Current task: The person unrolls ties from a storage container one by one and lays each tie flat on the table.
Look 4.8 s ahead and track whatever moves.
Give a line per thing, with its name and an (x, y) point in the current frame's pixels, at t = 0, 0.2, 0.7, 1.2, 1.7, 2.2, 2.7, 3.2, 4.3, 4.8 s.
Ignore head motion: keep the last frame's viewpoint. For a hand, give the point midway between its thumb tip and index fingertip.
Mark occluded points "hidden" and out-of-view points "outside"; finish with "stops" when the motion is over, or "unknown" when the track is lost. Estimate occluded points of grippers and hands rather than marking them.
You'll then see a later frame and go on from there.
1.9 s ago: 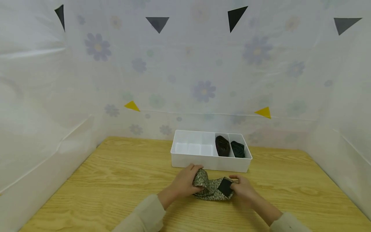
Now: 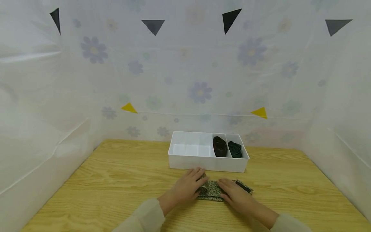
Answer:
olive floral patterned tie: (214, 190) (213, 191) (212, 190) (211, 191) (210, 190) (209, 190) (207, 190) (207, 190) (205, 190) (203, 189)
left hand: (207, 185) (207, 186) (205, 188) (201, 190) (196, 188) (194, 189) (191, 188) (183, 187) (176, 188) (170, 187)

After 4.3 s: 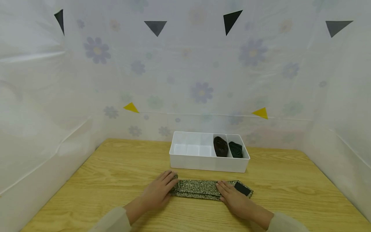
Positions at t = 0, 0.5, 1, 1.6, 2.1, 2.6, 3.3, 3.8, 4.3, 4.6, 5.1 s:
olive floral patterned tie: (205, 189) (203, 189) (201, 189) (200, 189) (198, 189) (196, 189) (195, 189) (193, 188) (192, 188) stops
left hand: (176, 187) (171, 186) (166, 185) (161, 184) (157, 184) (152, 184) (148, 185) (144, 184) (140, 184) (138, 184) (135, 184)

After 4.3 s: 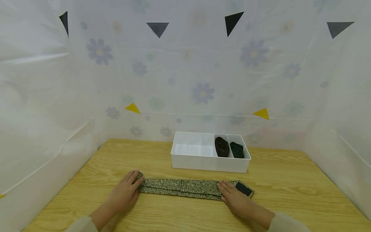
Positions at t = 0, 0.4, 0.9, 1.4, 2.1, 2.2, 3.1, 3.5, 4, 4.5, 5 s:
olive floral patterned tie: (193, 188) (192, 188) (190, 188) (188, 188) (186, 188) (185, 187) (183, 188) (181, 188) (179, 188) (177, 187) (175, 187)
left hand: (142, 184) (140, 184) (137, 183) (132, 184) (126, 182) (124, 182) (117, 180) (117, 181) (110, 181) (107, 180) (106, 181)

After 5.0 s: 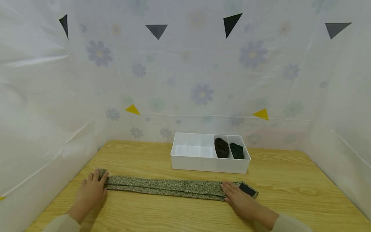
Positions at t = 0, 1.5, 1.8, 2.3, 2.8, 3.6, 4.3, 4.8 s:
left hand: (109, 182) (111, 184) (108, 183) (106, 184) (100, 183) (97, 183) (98, 183) (90, 183)
right hand: (224, 192) (236, 193) stops

